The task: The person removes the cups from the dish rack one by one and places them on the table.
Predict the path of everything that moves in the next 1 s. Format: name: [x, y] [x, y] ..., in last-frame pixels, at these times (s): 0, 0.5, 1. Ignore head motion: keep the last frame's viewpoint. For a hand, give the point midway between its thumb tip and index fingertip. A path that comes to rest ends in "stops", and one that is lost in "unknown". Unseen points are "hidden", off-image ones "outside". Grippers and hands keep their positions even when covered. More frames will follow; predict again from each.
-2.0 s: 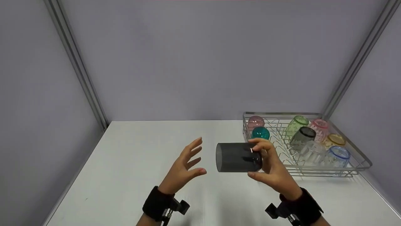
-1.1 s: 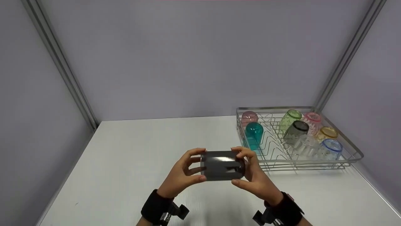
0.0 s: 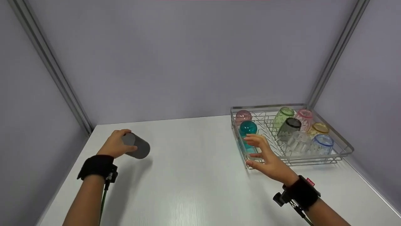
left hand: [133, 139] [135, 144] [138, 146]

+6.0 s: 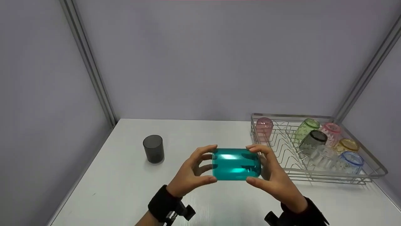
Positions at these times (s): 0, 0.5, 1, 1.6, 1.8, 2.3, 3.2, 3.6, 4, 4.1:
teal cup: [236, 164] [215, 146] [187, 143] [179, 147] stops
left hand: [216, 161] [200, 143] [185, 136] [182, 138] [184, 139] [184, 140] [187, 137] [199, 156] [198, 174] [198, 176]
right hand: [248, 164] [248, 158] [255, 163] [261, 172] [260, 174] [258, 176] [254, 175] [253, 173] [252, 170] [251, 166]

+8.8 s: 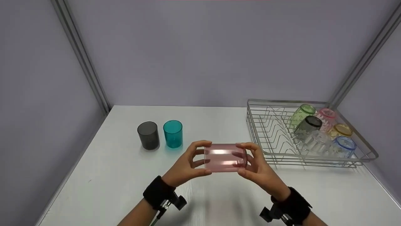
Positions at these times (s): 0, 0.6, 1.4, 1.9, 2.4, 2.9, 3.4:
pink smooth cup: [226, 158] [212, 123] [200, 132] stops
left hand: [211, 157] [208, 122] [204, 126] [205, 127] [204, 126] [203, 126] [203, 160]
right hand: [239, 158] [250, 156] [259, 164] [258, 165] [258, 167] [254, 169] [247, 168]

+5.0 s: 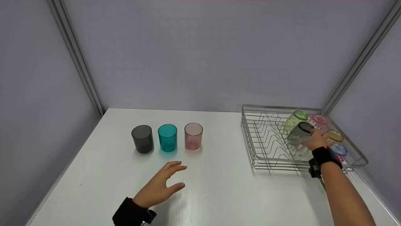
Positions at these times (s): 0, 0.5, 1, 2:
clear faceted glass: [308, 149] [307, 150] [307, 146] [305, 132]
left hand: [186, 176] [184, 176] [187, 173] [198, 160]
right hand: [306, 137] [302, 139] [304, 137] [304, 123]

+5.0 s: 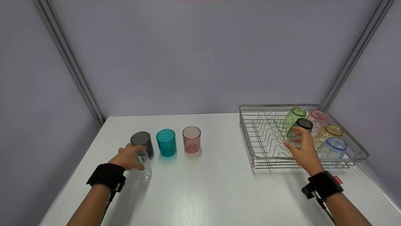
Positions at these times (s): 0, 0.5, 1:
left hand: [144, 160] [144, 162] [153, 151]

